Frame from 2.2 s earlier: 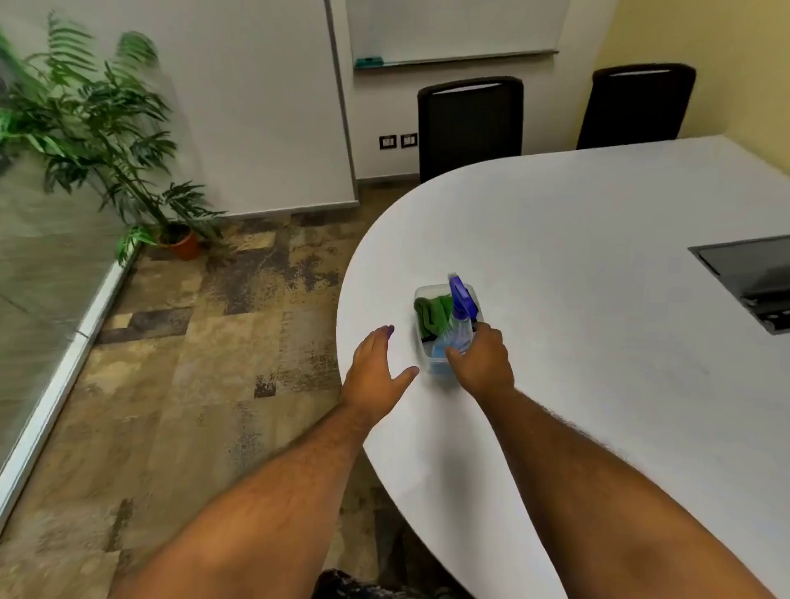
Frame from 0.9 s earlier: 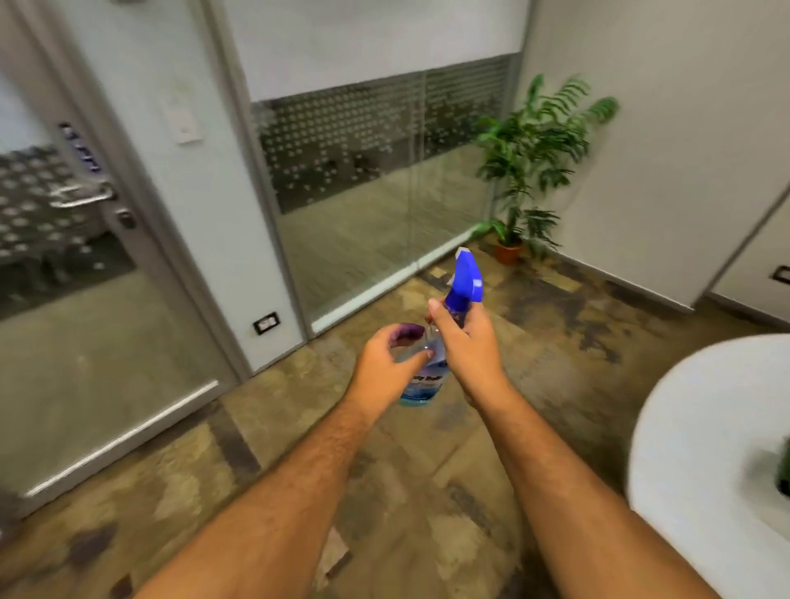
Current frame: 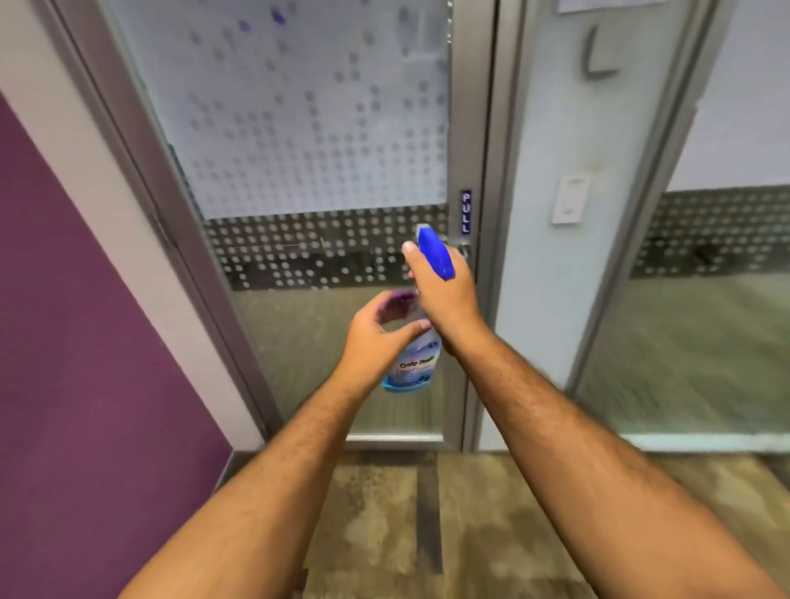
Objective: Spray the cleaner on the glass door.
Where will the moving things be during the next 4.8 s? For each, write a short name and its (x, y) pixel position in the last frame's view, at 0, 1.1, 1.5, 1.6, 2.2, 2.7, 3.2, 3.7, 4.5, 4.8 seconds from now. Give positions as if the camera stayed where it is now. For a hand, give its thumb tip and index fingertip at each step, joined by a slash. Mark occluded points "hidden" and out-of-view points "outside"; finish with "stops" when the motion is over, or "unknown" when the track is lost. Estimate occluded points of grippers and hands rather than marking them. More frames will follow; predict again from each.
spray bottle with blue nozzle: (418, 329) (264, 154) (253, 155) (252, 152) (269, 147) (254, 155) (273, 172) (322, 228) outside hidden
left hand: (422, 325)/(413, 300) (252, 133)/(245, 121) (242, 138)/(235, 121) (244, 136)/(240, 122) (261, 127)/(254, 112) (247, 137)/(248, 124) (264, 152)/(252, 132) (320, 217)/(319, 194) outside unknown
right hand: (410, 243)/(419, 271) (233, 76)/(239, 89) (212, 80)/(216, 91) (217, 79)/(218, 92) (234, 65)/(237, 76) (224, 75)/(229, 90) (240, 104)/(249, 110) (301, 195)/(316, 188) outside unknown

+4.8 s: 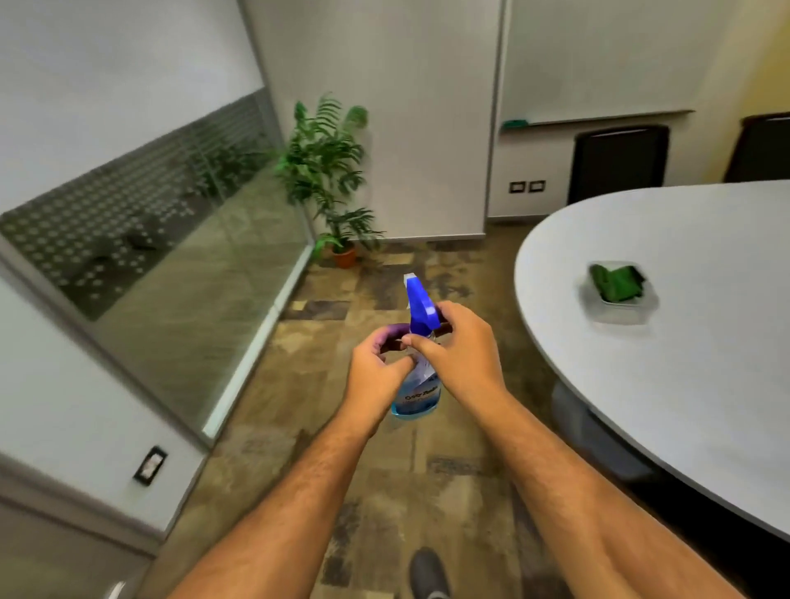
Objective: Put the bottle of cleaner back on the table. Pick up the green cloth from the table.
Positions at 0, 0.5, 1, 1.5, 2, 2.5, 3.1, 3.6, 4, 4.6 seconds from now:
spray bottle with blue nozzle: (418, 361) (553, 281) (645, 265) (689, 273) (684, 280) (674, 265) stops
green cloth with black trim: (616, 283) (616, 283) (616, 283) (616, 283) (616, 283) (616, 283) (616, 282) (624, 272) (635, 213) (513, 195)
left hand: (414, 360)/(416, 331) (541, 289)/(547, 267) (630, 277)/(630, 255) (664, 298)/(650, 282) (649, 294)/(642, 282) (624, 290)/(626, 277) (617, 285)/(609, 286) (623, 250)/(630, 249) (639, 183)/(651, 176) (517, 168)/(521, 142)
right hand: (401, 337)/(419, 326) (540, 271)/(557, 258) (629, 256)/(644, 246) (665, 273)/(679, 265) (660, 286)/(671, 277) (682, 295)/(668, 281) (640, 293)/(629, 285) (646, 275)/(640, 266) (663, 215)/(676, 208) (540, 197)/(530, 180)

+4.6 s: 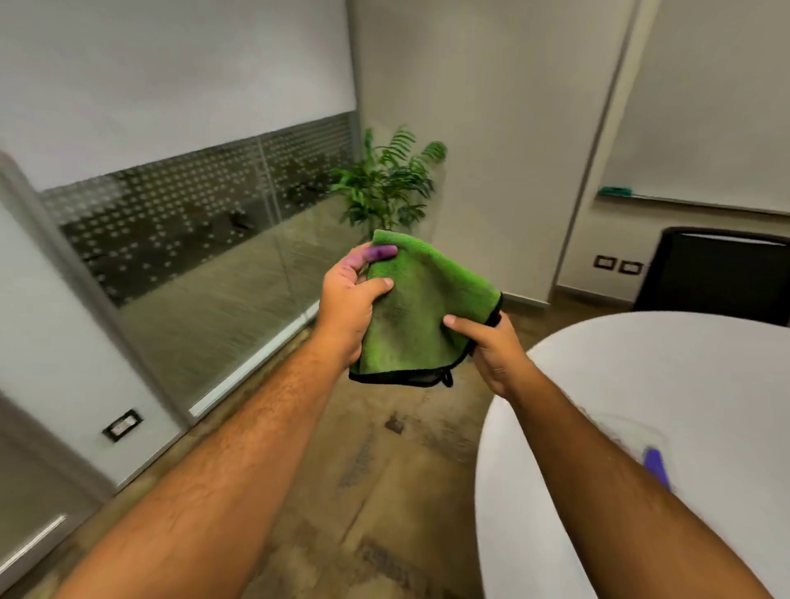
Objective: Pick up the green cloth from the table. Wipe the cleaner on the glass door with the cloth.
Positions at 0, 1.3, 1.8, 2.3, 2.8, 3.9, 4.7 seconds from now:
green cloth with black trim: (422, 309) outside outside outside outside outside outside
left hand: (391, 286)/(396, 256) outside outside unknown
right hand: (444, 325)/(449, 296) outside outside outside outside outside outside

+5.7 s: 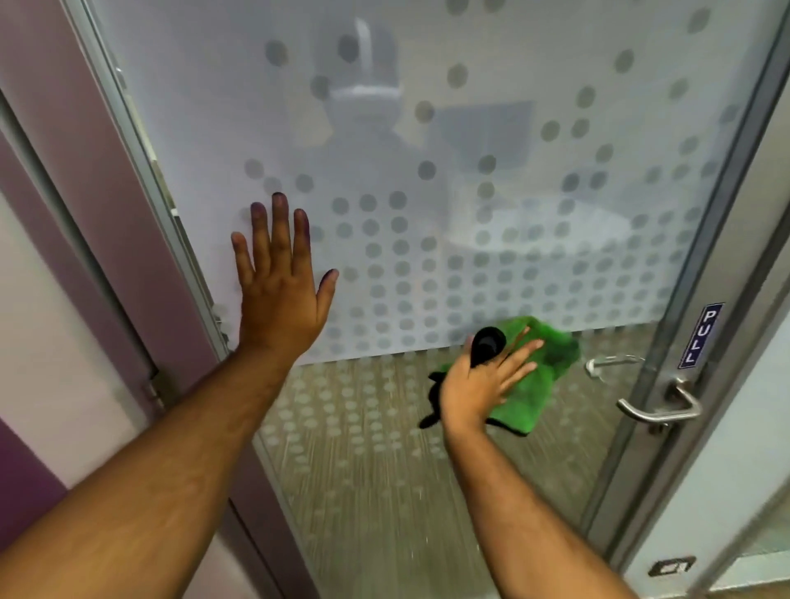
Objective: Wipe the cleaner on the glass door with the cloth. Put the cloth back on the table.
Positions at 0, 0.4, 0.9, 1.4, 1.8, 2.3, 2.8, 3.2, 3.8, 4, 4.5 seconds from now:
green cloth with black trim: (516, 373) (357, 396) (488, 372) (389, 124) outside outside (537, 263) (484, 315) outside outside hidden
left hand: (331, 266)/(291, 210) (321, 274)/(290, 214) (320, 276)/(292, 218) (281, 202)/(231, 145) (279, 201)/(226, 146) (279, 198)/(227, 144) (384, 317)/(362, 264) (417, 336)/(384, 302) (461, 562)/(467, 531) outside outside
right hand: (465, 345)/(517, 340) (330, 345)/(378, 363) (463, 319)/(504, 329) (317, 211)/(301, 127) outside (375, 29)/outside (496, 327)/(496, 252) (474, 304)/(463, 272) outside/(580, 597) outside unknown

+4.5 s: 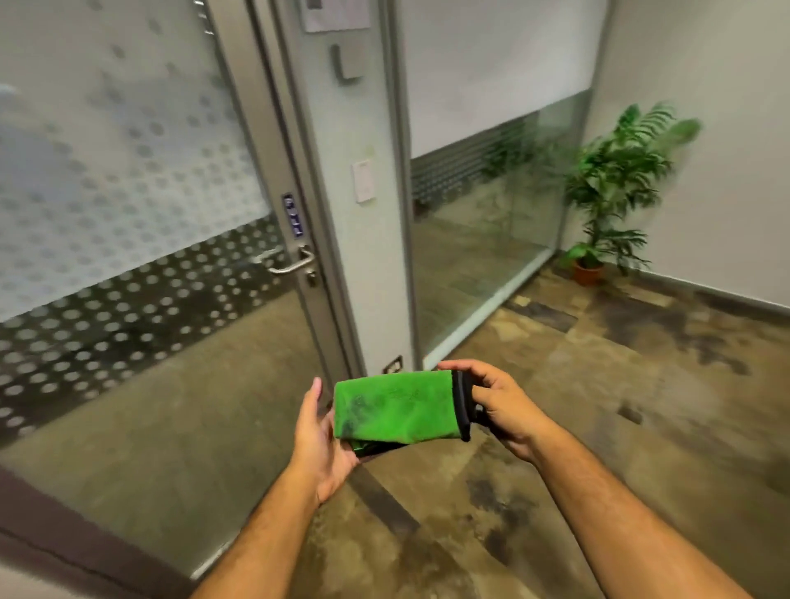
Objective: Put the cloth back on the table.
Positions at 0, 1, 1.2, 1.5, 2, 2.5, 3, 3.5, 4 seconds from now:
green cloth with black trim: (401, 409) outside outside outside outside outside outside stops
left hand: (332, 386)/(372, 396) outside outside outside outside outside outside outside outside
right hand: (466, 404)/(437, 374) outside outside outside outside outside outside outside outside

